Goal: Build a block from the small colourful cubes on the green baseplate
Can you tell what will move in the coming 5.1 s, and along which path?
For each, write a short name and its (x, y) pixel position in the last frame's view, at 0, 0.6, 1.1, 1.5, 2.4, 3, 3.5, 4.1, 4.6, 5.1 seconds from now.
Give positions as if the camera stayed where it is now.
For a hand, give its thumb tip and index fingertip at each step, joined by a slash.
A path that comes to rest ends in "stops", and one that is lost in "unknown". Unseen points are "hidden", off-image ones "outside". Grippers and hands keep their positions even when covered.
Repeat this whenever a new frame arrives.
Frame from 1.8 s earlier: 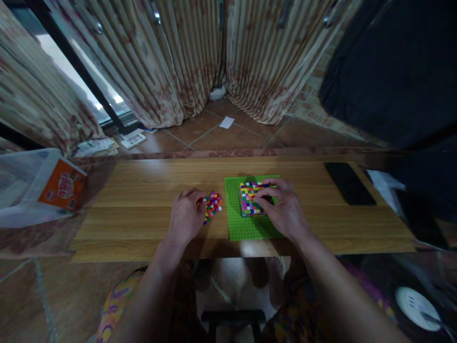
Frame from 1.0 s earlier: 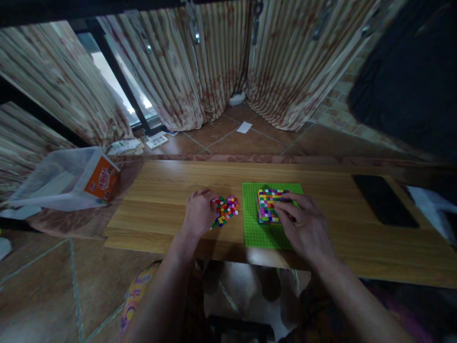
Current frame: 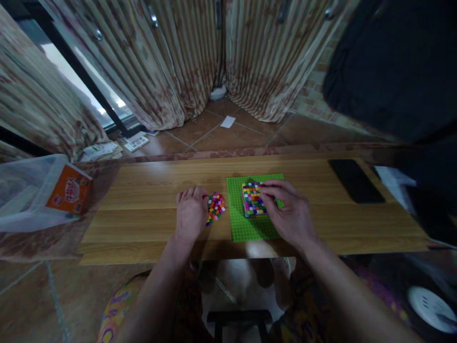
small red cube: hidden (250, 204) (256, 206) (269, 197) hidden hidden hidden hidden hidden hidden
left hand: (206, 198)/(208, 198) (249, 209)/(247, 187) (256, 212)/(254, 192) (237, 202)/(236, 193) (238, 204)/(239, 194) (204, 198)/(208, 192) (218, 203)/(224, 199) (217, 201)/(221, 203) (186, 197)/(192, 199) (193, 231)/(191, 219)
right hand: (264, 195)/(256, 194) (255, 206)/(247, 204) (262, 207)/(258, 208) (272, 197)/(268, 198) (264, 195)/(264, 188) (259, 191)/(264, 179) (261, 192)/(265, 178) (269, 189)/(269, 177) (263, 202)/(257, 194) (211, 227)/(204, 220)

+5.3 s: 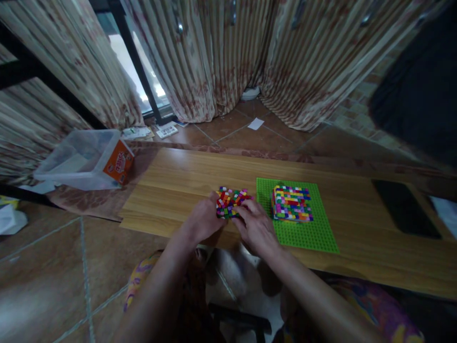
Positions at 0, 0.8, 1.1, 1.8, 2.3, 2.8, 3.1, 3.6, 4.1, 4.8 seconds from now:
left hand: (222, 219)/(223, 204) (226, 214)/(229, 208) (228, 214)/(230, 210) (231, 210)/(228, 210) (229, 199)/(231, 197) (228, 206)/(231, 208) (228, 209)/(232, 208) (229, 207)/(228, 207) (230, 207)/(230, 201) (231, 194)/(230, 191)
right hand: (235, 218)/(230, 211) (239, 218)/(236, 211) (244, 218)/(236, 209) (239, 219)/(236, 208) (231, 218)/(237, 211) (240, 211)/(238, 208) (244, 210)/(243, 209) (248, 211)/(241, 208) stops

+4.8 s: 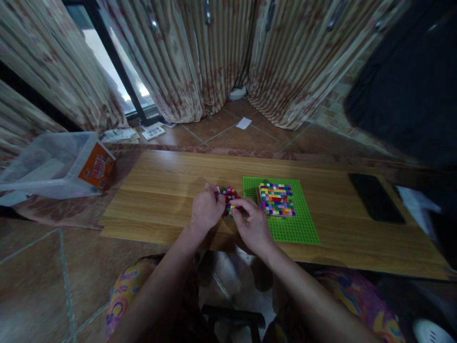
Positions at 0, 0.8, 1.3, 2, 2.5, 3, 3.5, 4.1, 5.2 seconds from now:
small yellow cube: (232, 207) (238, 202) (242, 203) (288, 196) (286, 197) hidden hidden hidden hidden
small purple cube: hidden hidden hidden hidden hidden hidden (253, 202) (264, 207) (292, 197)
small lime green cube: hidden hidden hidden hidden hidden hidden (248, 206) (260, 213) (236, 207)
left hand: (217, 194)/(217, 192) (243, 201)/(239, 207) (241, 200)/(233, 205) (222, 194)/(222, 193) (221, 191)/(222, 190) (229, 193)/(230, 191) (246, 183)/(262, 194) (255, 188)/(274, 195) (249, 193)/(249, 192)
right hand: (235, 210)/(227, 205) (239, 203)/(238, 201) (243, 204)/(240, 200) (291, 198)/(289, 196) (286, 199)/(287, 195) (285, 199)/(289, 193) (286, 197)/(287, 192) (267, 212)/(259, 203) (292, 201)/(288, 198)

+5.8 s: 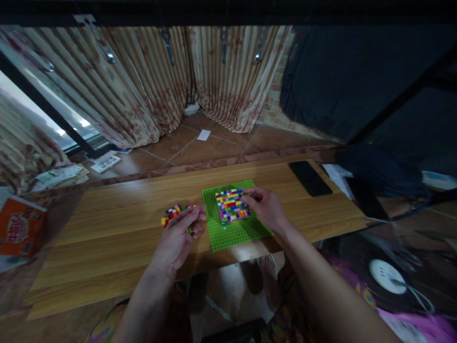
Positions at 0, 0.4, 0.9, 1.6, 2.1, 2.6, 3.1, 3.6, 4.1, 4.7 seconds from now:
small lime green cube: (191, 230) (192, 229) (201, 220) (229, 207) (246, 204) (244, 202) hidden hidden hidden hidden
left hand: (201, 211)/(204, 210) (201, 211)/(205, 210) (184, 198)/(208, 200) (199, 208)/(203, 199) (215, 215)/(214, 206) (212, 215)/(213, 207) (203, 212)/(202, 207) (170, 209)/(171, 203) (167, 238)/(168, 236) (177, 237)/(174, 238)
right hand: (243, 197)/(242, 195) (242, 198)/(242, 193) (229, 212)/(222, 212) (231, 211)/(228, 211) (246, 206)/(243, 207) (243, 205)/(245, 204) (242, 201)/(245, 203) (245, 197)/(249, 198) (201, 240)/(198, 238) (195, 239)/(192, 239)

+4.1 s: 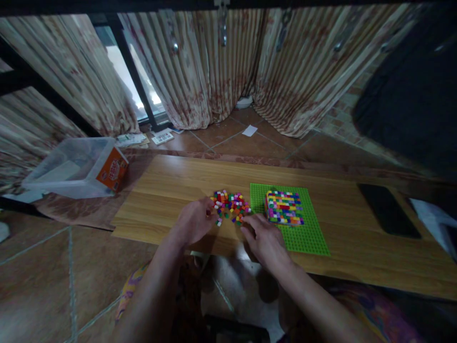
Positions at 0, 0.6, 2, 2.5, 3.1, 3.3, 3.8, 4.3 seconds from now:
small purple cube: hidden hidden (244, 203) (290, 209) hidden hidden hidden hidden
left hand: (216, 214)/(216, 213) (222, 217)/(218, 216) (243, 205)/(249, 205) (291, 212)/(294, 213) (291, 210)/(293, 209) (291, 209)/(293, 212) (279, 207)/(280, 210) unknown
right hand: (245, 227)/(240, 225) (238, 225)/(234, 224) (252, 221)/(245, 224) (328, 194)/(323, 197) (305, 206)/(299, 207) (300, 205)/(297, 207) (294, 207)/(296, 207) (308, 203)/(303, 208)

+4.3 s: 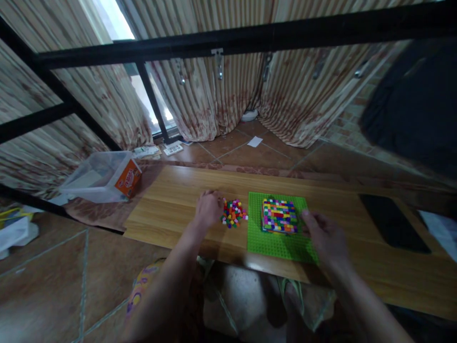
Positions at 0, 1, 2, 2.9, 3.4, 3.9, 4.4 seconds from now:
small orange cube: hidden (258, 210) (300, 209) (285, 216) (285, 216) hidden hidden
right hand: (302, 211)/(299, 217) (281, 216)/(277, 210) (305, 211)/(299, 212) (292, 218)/(286, 217) (291, 218)/(285, 217) (290, 211)/(290, 212) (288, 212)/(288, 211)

